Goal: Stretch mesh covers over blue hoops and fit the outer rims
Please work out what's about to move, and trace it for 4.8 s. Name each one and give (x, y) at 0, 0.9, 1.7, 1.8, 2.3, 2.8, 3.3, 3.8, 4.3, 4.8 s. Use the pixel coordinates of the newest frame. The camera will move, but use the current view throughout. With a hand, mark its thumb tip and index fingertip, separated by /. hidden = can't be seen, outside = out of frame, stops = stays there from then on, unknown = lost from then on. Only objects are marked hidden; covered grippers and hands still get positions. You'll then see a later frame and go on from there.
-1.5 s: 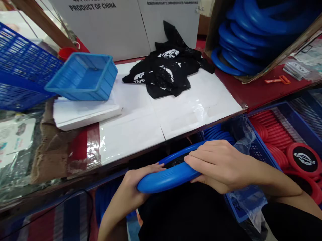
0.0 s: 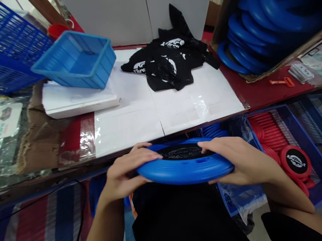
blue rimmed hoop with black mesh: (182, 161) (191, 162) (188, 160) (183, 159) (193, 160) (186, 160) (181, 158) (185, 158) (186, 161) (183, 159)
left hand: (155, 180)/(159, 160) (186, 174)/(191, 158) (175, 172)/(187, 156) (152, 172)/(163, 151) (184, 175)/(193, 155) (171, 173)/(176, 157) (166, 172)/(173, 155) (178, 167)/(180, 153) (190, 171)/(194, 153) (183, 166)/(190, 155)
right hand: (209, 175)/(198, 147) (203, 169)/(202, 162) (205, 182)/(194, 151) (213, 169)/(200, 144) (206, 176)/(200, 154) (204, 172)/(199, 155) (195, 173)/(190, 150) (195, 165)/(192, 150) (193, 167)/(187, 155) (189, 165)/(182, 156)

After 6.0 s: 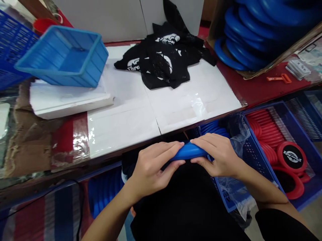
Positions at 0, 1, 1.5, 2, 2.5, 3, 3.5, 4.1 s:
blue rimmed hoop with black mesh: (186, 151) (171, 157) (178, 155) (177, 154) (179, 149) (188, 138) (184, 153) (177, 153)
left hand: (183, 159)/(190, 146) (141, 173)/(146, 153) (177, 169)/(172, 147) (170, 167)/(170, 147) (169, 164)/(169, 148) (145, 161)/(147, 144) (177, 167)/(180, 146) (175, 157)/(175, 145)
right hand: (189, 160)/(190, 144) (202, 149)/(197, 140) (187, 159)/(185, 146) (190, 154)/(185, 144) (196, 145)/(186, 135) (216, 136)/(215, 125) (199, 162)/(190, 139) (180, 163)/(179, 144)

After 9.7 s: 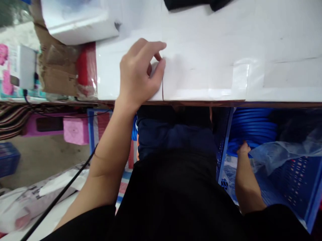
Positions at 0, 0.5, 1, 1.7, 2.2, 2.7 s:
blue plastic hoop: hidden hidden (197, 113) (198, 109) (207, 77) (208, 86)
left hand: (164, 62)/(165, 48) (161, 13)/(171, 4) outside (187, 38)/(193, 22) (153, 28)/(152, 5) (172, 20)/(177, 11)

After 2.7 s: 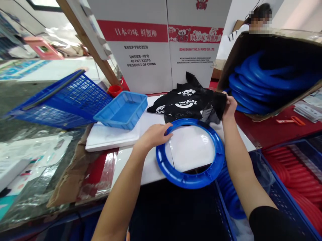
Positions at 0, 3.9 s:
blue plastic hoop: (190, 153) (173, 142)

